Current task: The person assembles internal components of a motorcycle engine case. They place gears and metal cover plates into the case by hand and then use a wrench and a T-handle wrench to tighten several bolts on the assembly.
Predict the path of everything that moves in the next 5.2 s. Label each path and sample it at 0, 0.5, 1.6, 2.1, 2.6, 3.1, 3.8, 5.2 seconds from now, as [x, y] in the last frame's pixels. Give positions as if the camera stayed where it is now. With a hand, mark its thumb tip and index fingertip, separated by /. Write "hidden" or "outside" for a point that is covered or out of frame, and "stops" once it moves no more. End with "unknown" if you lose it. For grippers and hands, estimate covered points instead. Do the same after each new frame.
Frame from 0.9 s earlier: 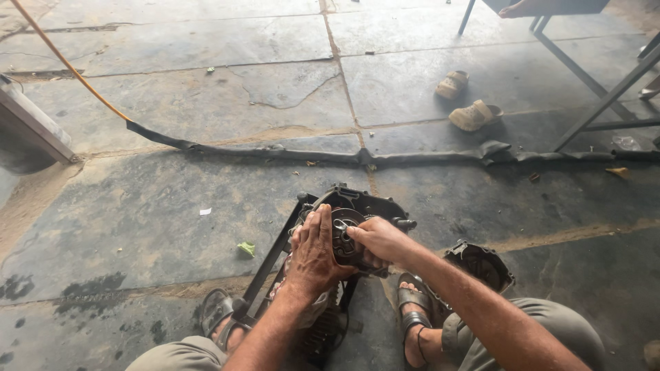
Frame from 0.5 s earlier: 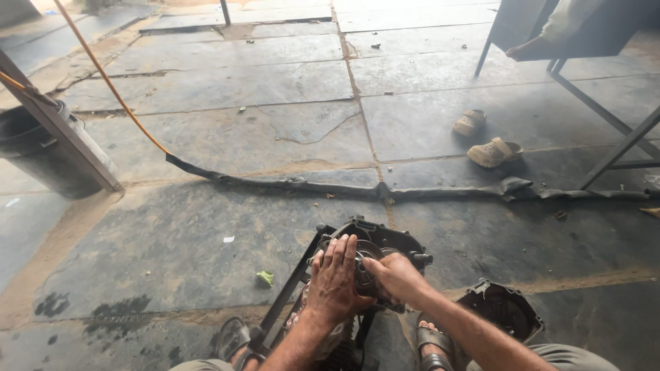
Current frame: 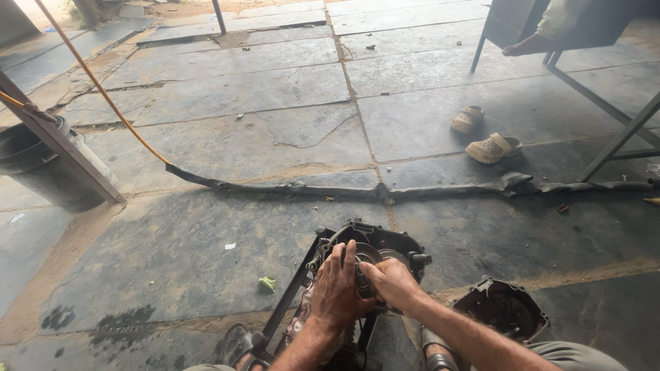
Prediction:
silver ring wrench: [370, 276] [372, 275] [357, 251] [336, 227] [315, 235] [343, 239] [370, 256] [392, 245]
left hand: [376, 300]/[350, 243] [376, 296]/[350, 244] [329, 257]/[322, 251] [282, 223]/[279, 220] [261, 227]/[271, 209] [300, 225]/[302, 224] [372, 265]/[366, 262] [345, 271]/[346, 268]
right hand: [364, 264]/[373, 291] [365, 264]/[371, 292] [384, 261]/[390, 258] [381, 225]/[384, 228] [350, 239]/[349, 237] [360, 255]/[368, 252] [359, 256]/[358, 241] [384, 236]/[393, 248]

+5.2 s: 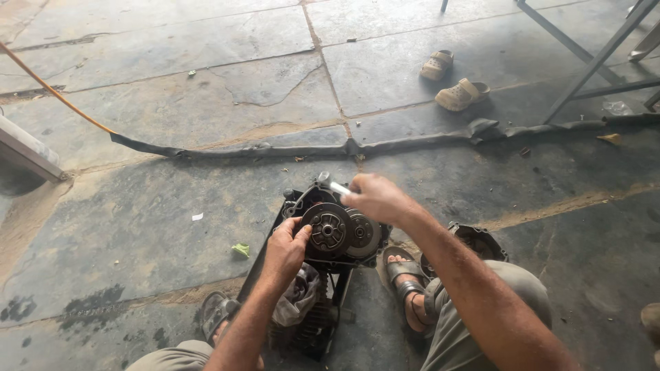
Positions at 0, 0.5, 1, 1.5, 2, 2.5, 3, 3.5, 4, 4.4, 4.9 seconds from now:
silver ring wrench: [353, 196] [333, 193] [321, 178] [326, 202] [327, 201] [327, 203] [302, 211] [299, 186] [331, 211] [337, 218] [348, 265]
left hand: [307, 226]/[309, 223] [314, 229]/[305, 219] [317, 228]/[302, 209] [317, 228]/[301, 212] [314, 229]/[302, 214] [314, 226]/[300, 212] [287, 190]/[298, 198] [224, 178]/[252, 182] [289, 221]/[301, 208] [298, 215]/[296, 202] [303, 213]/[306, 212]
right hand: [344, 188]/[354, 199] [340, 203]/[329, 190] [328, 193]/[322, 176] [334, 213]/[329, 196] [340, 215]/[328, 192] [331, 213]/[324, 192] [310, 221]/[307, 221] [333, 201]/[333, 198] [356, 204]/[363, 208] [336, 225]/[341, 232] [338, 242]/[336, 259]

